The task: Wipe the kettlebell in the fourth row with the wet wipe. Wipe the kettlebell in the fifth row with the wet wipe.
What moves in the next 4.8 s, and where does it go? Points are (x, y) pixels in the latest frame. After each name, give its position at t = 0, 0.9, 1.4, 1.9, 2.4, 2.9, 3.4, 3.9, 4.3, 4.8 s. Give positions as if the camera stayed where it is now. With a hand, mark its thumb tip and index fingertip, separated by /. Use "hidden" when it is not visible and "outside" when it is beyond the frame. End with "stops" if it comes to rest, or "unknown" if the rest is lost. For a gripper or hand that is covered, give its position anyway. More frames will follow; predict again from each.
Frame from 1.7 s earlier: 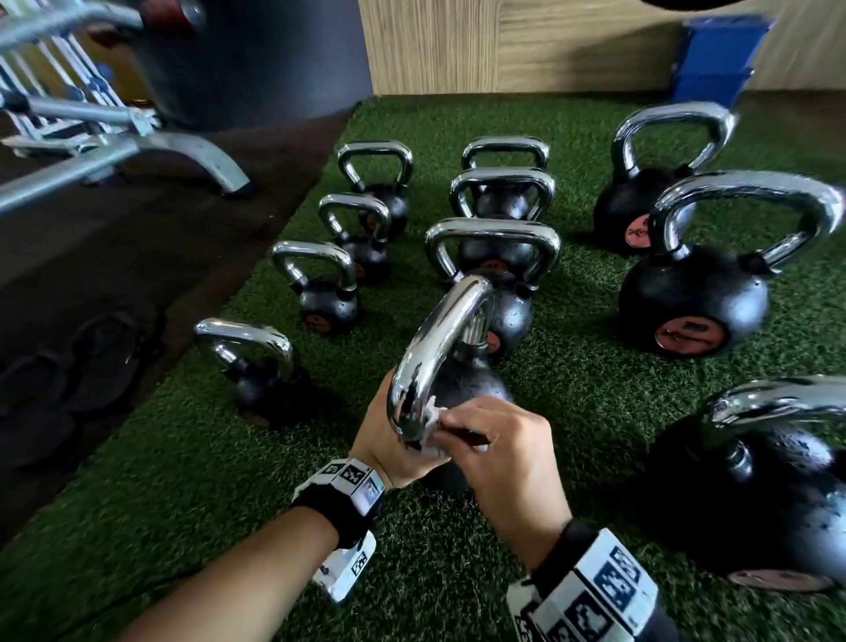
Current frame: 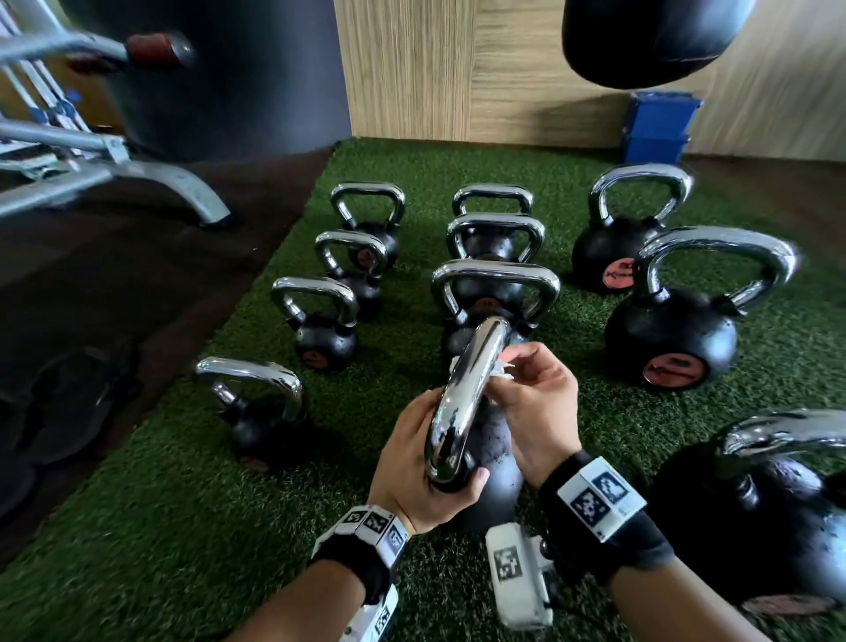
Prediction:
white wet wipe: (500, 369) (504, 368) (523, 385) (547, 409) (586, 402) outside outside outside outside outside
black kettlebell with chrome handle: (767, 514) (767, 514) (767, 514) (767, 514) (767, 514) (767, 514) (824, 526) (840, 522) outside outside
left hand: (485, 468)/(454, 392) (489, 490)/(456, 386) (453, 444)/(490, 354) (424, 391)/(475, 338) (455, 401)/(490, 314) (812, 556)/(717, 432) (781, 482)/(740, 446) (786, 487)/(740, 447) (797, 488)/(731, 443) (832, 541)/(793, 570)
right hand: (475, 385)/(499, 363) (486, 369)/(497, 377) (515, 345)/(484, 342) (552, 411)/(555, 407) (577, 401)/(564, 361) outside outside outside outside outside

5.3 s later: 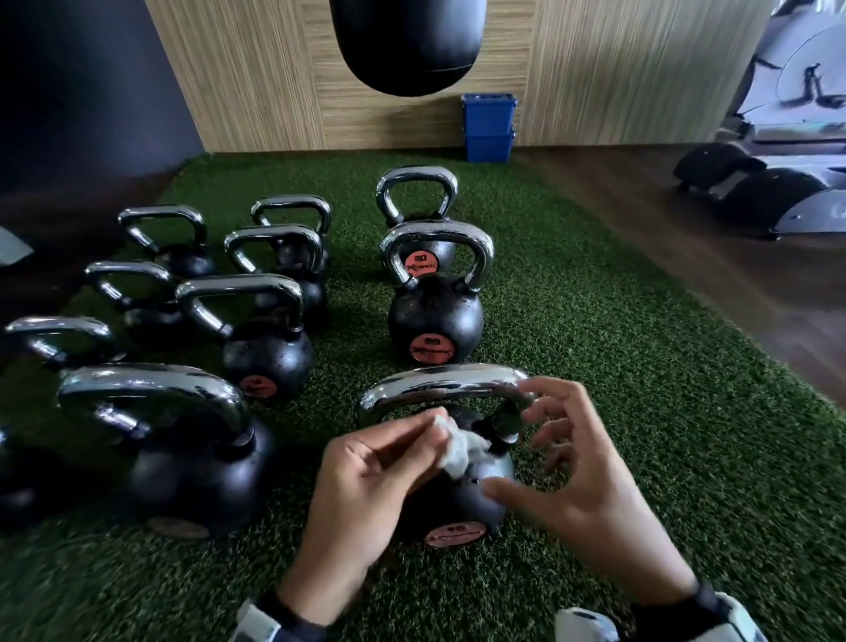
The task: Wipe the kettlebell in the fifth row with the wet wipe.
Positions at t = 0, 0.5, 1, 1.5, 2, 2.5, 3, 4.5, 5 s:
white wet wipe: (457, 446) (461, 375) (356, 407) (366, 450) (392, 416) (419, 379) (449, 339) (415, 462) (409, 423)
black kettlebell with chrome handle: (449, 461) (460, 453) (445, 454) (445, 458) (451, 444) (446, 438) (446, 436) (447, 444) (447, 444)
left hand: (439, 434)/(446, 414) (459, 379)/(459, 353) (348, 406)/(347, 384) (378, 450)/(373, 436) (441, 376)/(425, 398) (435, 356)/(439, 343) (444, 342)/(443, 327) (412, 484)/(415, 446) (395, 450)/(389, 420)
right hand: (486, 494)/(519, 396) (468, 431)/(472, 413) (466, 433)/(472, 407) (465, 442)/(472, 414) (490, 501)/(459, 447) (450, 431)/(466, 383) (449, 428)/(465, 386) (471, 417)/(479, 385) (414, 449)/(414, 392)

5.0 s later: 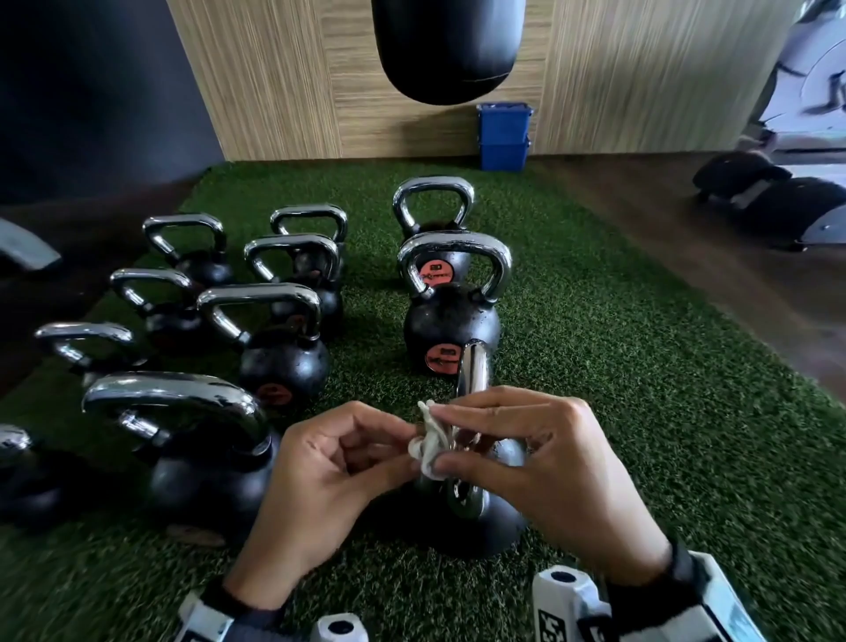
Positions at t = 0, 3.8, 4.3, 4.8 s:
white wet wipe: (431, 442) hidden hidden (496, 383)
left hand: (417, 469)/(411, 438) (477, 500)/(450, 414) unknown
right hand: (437, 470)/(437, 410) (457, 485)/(442, 473) unknown

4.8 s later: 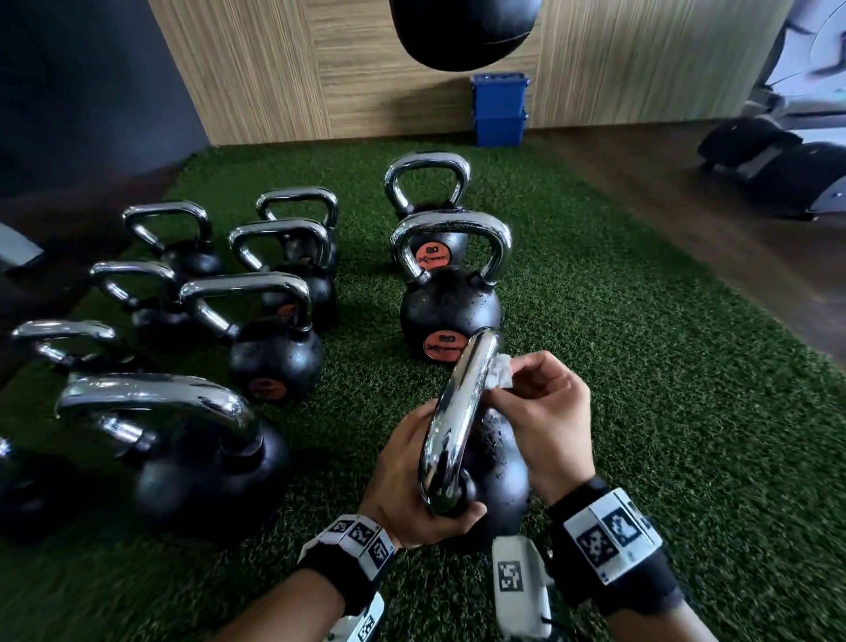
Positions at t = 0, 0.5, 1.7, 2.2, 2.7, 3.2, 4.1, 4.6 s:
white wet wipe: (498, 373) (498, 361) (516, 365) (559, 417) (576, 229) (501, 199) (461, 207) (477, 211)
black kettlebell with chrome handle: (471, 447) (469, 448) (458, 462) (459, 474) (473, 404) hidden hidden hidden
left hand: (484, 502)/(455, 415) (488, 499)/(453, 404) (430, 450)/(473, 351) (423, 435)/(460, 353) (377, 259)/(390, 240) (405, 280)/(376, 264) (442, 265)/(433, 259) (443, 269)/(434, 264)
right hand: (473, 396)/(499, 377) (493, 365)/(503, 368) (503, 372)/(496, 356) (540, 420)/(535, 405) (559, 250)/(553, 227) (492, 212)/(497, 191) (461, 210)/(446, 200) (484, 211)/(473, 210)

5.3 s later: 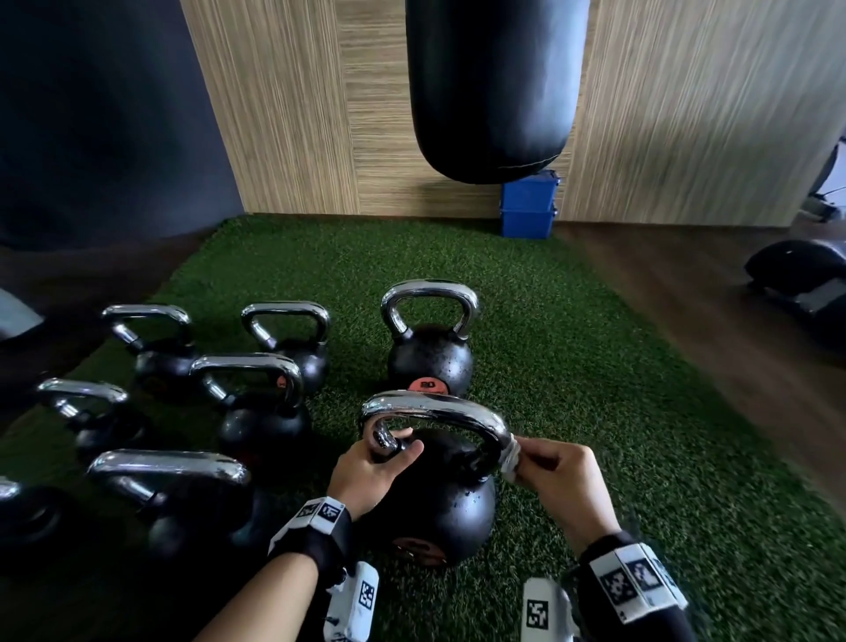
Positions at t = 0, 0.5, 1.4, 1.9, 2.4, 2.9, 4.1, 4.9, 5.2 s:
white wet wipe: (509, 458) (517, 466) (426, 375) (396, 390) (358, 419) (371, 443) hidden (411, 409) (404, 435)
left hand: (420, 445)/(414, 434) (395, 465)/(379, 484) (425, 377)/(427, 347) (391, 388)/(397, 366) (352, 409)/(365, 396) (384, 447)/(384, 450) (431, 385)/(440, 389) (414, 401)/(422, 393) (407, 428)/(413, 413)
right hand: (505, 455)/(501, 442) (513, 465)/(521, 444) (497, 441)/(523, 404) (456, 476)/(472, 486) (455, 479)/(472, 474) (454, 487)/(472, 468) (425, 458)/(451, 424) stops

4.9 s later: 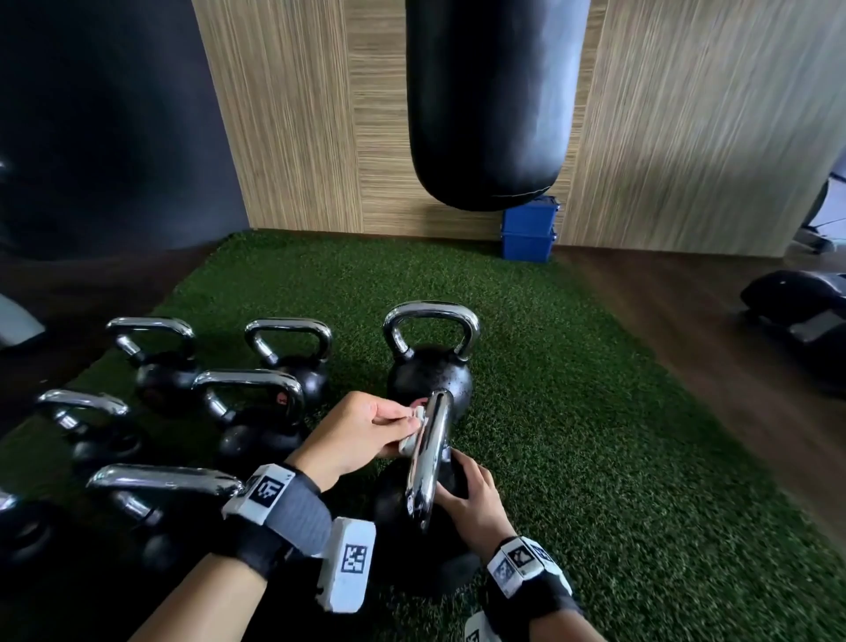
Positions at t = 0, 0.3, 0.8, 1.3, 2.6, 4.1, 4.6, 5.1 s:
white wet wipe: (412, 430) (405, 457) (393, 522) (381, 464) (448, 439) (431, 511) (433, 511) hidden
left hand: (415, 423)/(423, 415) (408, 450)/(414, 435) (397, 518)/(415, 502) (383, 462)/(381, 444) (432, 580)/(443, 480) (431, 575)/(440, 487) (428, 581)/(441, 465) (428, 579)/(427, 452)
right hand: (425, 481)/(449, 449) (425, 481)/(450, 449) (425, 482)/(449, 450) (456, 451)/(463, 427) (441, 437)/(448, 433) (423, 533)/(435, 515) (435, 517)/(425, 512) (429, 508)/(417, 505)

